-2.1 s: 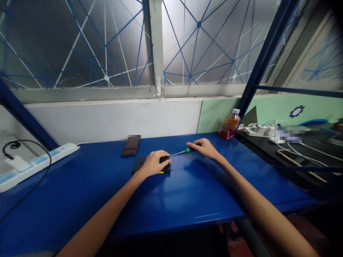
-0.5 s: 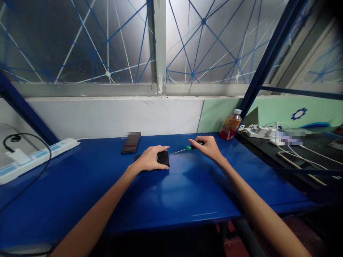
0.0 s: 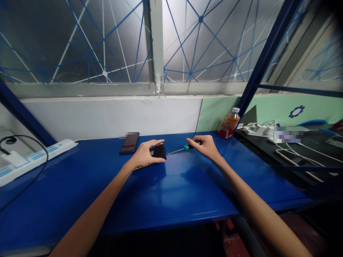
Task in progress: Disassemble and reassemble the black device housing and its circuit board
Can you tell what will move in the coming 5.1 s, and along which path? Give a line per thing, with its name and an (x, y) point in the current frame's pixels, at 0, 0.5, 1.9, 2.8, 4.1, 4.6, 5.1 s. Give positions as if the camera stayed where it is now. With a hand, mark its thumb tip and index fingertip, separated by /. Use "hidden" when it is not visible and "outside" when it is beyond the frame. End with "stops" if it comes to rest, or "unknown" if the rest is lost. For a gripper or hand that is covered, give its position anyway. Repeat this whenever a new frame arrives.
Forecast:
left hand: (165, 160)/(166, 141) (165, 159)/(166, 141) (166, 159)/(166, 143) (165, 156)/(167, 152) stops
right hand: (188, 139)/(192, 147) (189, 147)/(189, 142) (188, 142)/(193, 145) (189, 142)/(192, 140) (190, 138)/(193, 146) (189, 140)/(194, 148) (189, 141)/(194, 148)

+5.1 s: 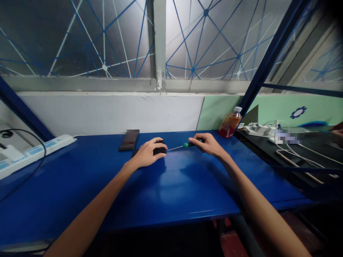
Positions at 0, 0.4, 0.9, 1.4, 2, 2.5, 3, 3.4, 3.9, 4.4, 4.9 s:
left hand: (165, 153)/(167, 150) (165, 154)/(167, 150) (165, 153)/(166, 150) (165, 154)/(166, 150) (165, 155)/(167, 151) (165, 156)/(166, 152) (167, 162)/(171, 150) (167, 168)/(172, 145) (170, 167)/(172, 148) (173, 168)/(171, 150) (174, 168)/(171, 150)
right hand: (189, 140)/(195, 146) (190, 147)/(193, 145) (189, 147)/(193, 146) (190, 148)/(193, 145) (189, 148)/(193, 148) (188, 150)/(191, 147) (187, 144)/(194, 154) (188, 142)/(197, 150) (187, 142)/(194, 151) stops

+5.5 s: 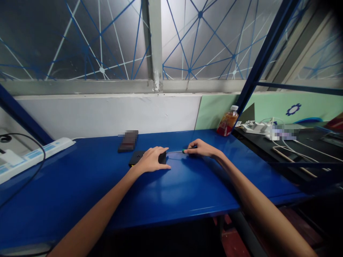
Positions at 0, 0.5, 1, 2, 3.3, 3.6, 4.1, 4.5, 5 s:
right hand: (185, 152)/(191, 155) (182, 151)/(188, 156) (182, 158)/(187, 152) (179, 158)/(185, 154) (181, 154)/(184, 155) (181, 156)/(184, 153) stops

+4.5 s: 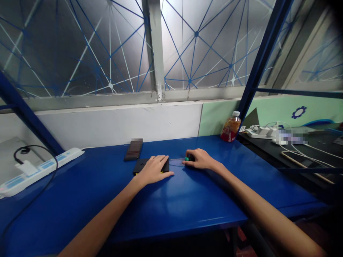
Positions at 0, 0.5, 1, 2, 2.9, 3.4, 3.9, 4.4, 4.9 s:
green and black screwdriver: (187, 159) (187, 160) (187, 159) (187, 158) (189, 157) (192, 153) (188, 166) stops
right hand: (184, 162)/(187, 159) (185, 164)/(189, 160) (184, 161)/(190, 160) (185, 163)/(189, 158) (186, 161)/(190, 158) (189, 156)/(193, 153) (185, 168)/(198, 166) (186, 166)/(193, 171) (186, 171)/(189, 165)

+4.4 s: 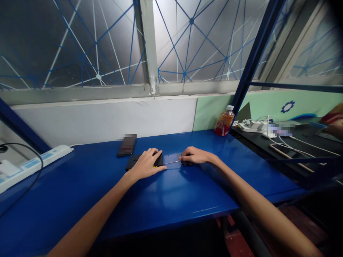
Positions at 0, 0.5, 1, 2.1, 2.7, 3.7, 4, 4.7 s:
right hand: (179, 160)/(187, 165) (180, 166)/(183, 160) (180, 165)/(185, 162) (179, 160)/(185, 161) (179, 167)/(185, 162) (179, 163)/(187, 162) (179, 169)/(184, 162) (179, 169)/(184, 164)

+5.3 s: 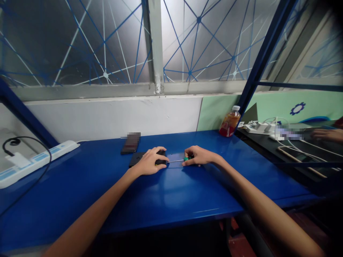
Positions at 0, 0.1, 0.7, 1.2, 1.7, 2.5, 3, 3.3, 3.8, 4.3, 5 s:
black device housing with yellow stripe: (147, 160) (147, 160) (148, 160) (147, 161) (147, 161) (148, 160) (148, 161) (147, 166) (147, 168) (149, 166) (150, 166)
green and black screwdriver: (186, 159) (186, 159) (186, 157) (187, 156) (193, 145) (191, 150) (190, 151) stops
left hand: (166, 165)/(169, 163) (166, 165)/(169, 162) (166, 164)/(169, 162) (169, 159)/(169, 163) (172, 155)/(173, 148) (163, 166)/(166, 156) (160, 165)/(163, 155) (161, 157)/(157, 144) (163, 154)/(164, 156) (160, 148)/(160, 152) (161, 151)/(162, 156)
right hand: (184, 166)/(189, 162) (183, 167)/(188, 161) (182, 163)/(189, 158) (184, 161)/(190, 156) (189, 148)/(197, 149) (187, 153)/(194, 152) (187, 154)/(195, 154) (186, 154)/(194, 155) stops

